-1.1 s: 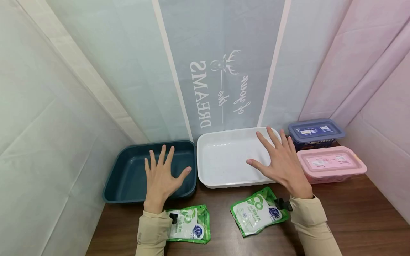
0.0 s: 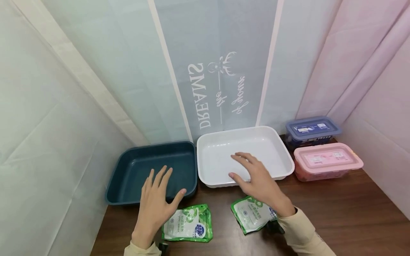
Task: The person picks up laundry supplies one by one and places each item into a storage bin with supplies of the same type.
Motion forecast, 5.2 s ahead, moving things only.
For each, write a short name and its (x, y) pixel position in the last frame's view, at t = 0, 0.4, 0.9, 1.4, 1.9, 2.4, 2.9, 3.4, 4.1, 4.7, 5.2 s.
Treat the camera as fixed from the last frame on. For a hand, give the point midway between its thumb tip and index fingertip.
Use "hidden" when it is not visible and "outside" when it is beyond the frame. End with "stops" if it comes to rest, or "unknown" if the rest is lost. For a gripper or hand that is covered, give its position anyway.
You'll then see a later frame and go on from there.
green and white detergent pouch: (187, 223) (187, 223) (187, 223) (190, 224) (193, 230) (191, 231) (191, 228) (192, 225) (197, 222) (199, 220) (196, 215)
left hand: (180, 181) (182, 197) (186, 214) (187, 219) (187, 223) (186, 223) (184, 219) (183, 218) (185, 216) (191, 223) (189, 218)
right hand: (234, 167) (218, 192) (209, 208) (206, 215) (207, 211) (209, 210) (209, 213) (208, 211) (206, 220) (206, 218) (204, 208)

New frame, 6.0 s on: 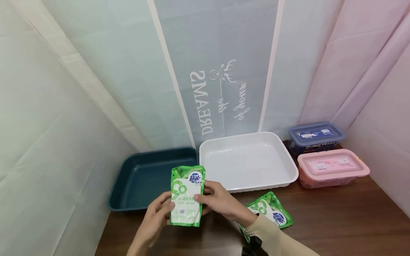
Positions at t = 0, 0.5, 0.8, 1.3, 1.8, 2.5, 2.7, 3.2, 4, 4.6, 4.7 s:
green and white detergent pouch: (187, 196) (178, 183) (174, 178) (171, 173) (171, 175) (173, 178) (173, 178) (173, 180) stops
left hand: (179, 198) (169, 187) (163, 183) (161, 178) (162, 179) (165, 182) stops
right hand: (193, 193) (186, 182) (182, 178) (180, 174) (180, 176) (181, 178) (182, 181) (181, 184) (181, 184) (180, 190) (180, 190)

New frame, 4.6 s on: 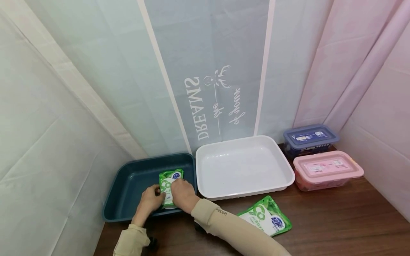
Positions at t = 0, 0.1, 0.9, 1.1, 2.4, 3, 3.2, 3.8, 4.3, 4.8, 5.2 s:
green and white detergent pouch: (263, 219) (263, 219) (263, 219) (263, 219) (263, 219) (256, 223) (254, 225) (249, 230) (243, 235) stops
left hand: (163, 191) (163, 191) (168, 187) (171, 187) (213, 201) (235, 221) (240, 224) (247, 229) (242, 228) (239, 226) (237, 225)
right hand: (177, 197) (177, 197) (181, 185) (189, 184) (252, 206) (264, 219) (261, 221) (252, 224) (244, 229) (248, 219) (252, 214)

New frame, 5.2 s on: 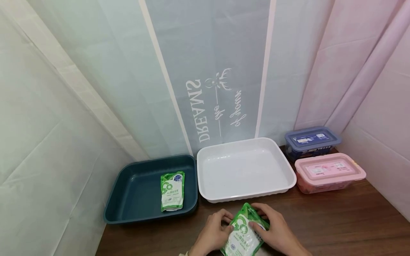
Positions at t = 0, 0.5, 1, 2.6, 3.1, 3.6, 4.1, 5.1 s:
green and white detergent pouch: (243, 235) (244, 232) (244, 232) (239, 229) (222, 214) (203, 197) (184, 185) (162, 182)
left hand: (238, 227) (236, 226) (235, 227) (231, 226) (216, 210) (195, 194) (175, 186) (154, 186)

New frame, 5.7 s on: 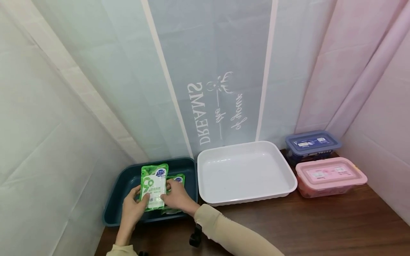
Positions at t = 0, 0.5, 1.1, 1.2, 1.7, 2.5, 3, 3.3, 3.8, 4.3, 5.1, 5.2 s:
green and white detergent pouch: (154, 187) (150, 190) (148, 193) (148, 193) (147, 195) (146, 198) stops
left hand: (146, 191) (140, 194) (139, 197) (139, 197) (137, 200) (134, 205) (135, 206) (137, 203) (140, 200) (167, 193) (200, 200) (202, 201)
right hand: (163, 190) (160, 193) (158, 197) (158, 198) (155, 201) (160, 206) (157, 209) (154, 207) (161, 200) (197, 198) (290, 182) (302, 180)

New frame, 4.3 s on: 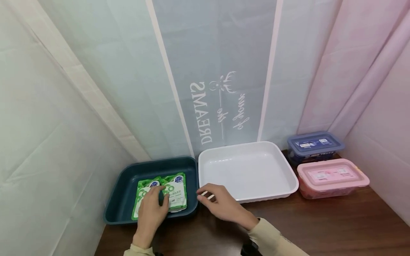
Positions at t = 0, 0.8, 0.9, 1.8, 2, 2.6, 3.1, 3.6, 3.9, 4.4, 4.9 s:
pink lidded laundry pod box: (332, 178) (332, 178) (332, 178) (331, 179) (331, 181) (333, 190) (335, 195) (335, 201) (335, 203) (328, 209) (318, 211)
left hand: (168, 193) (202, 200) (203, 201) (221, 203) (234, 205) (265, 212) (287, 217) (312, 222) (316, 223) (319, 229) (306, 231)
right hand: (199, 198) (292, 183) (304, 181) (348, 175) (350, 178) (355, 188) (355, 193) (357, 199) (357, 203) (348, 207) (354, 207)

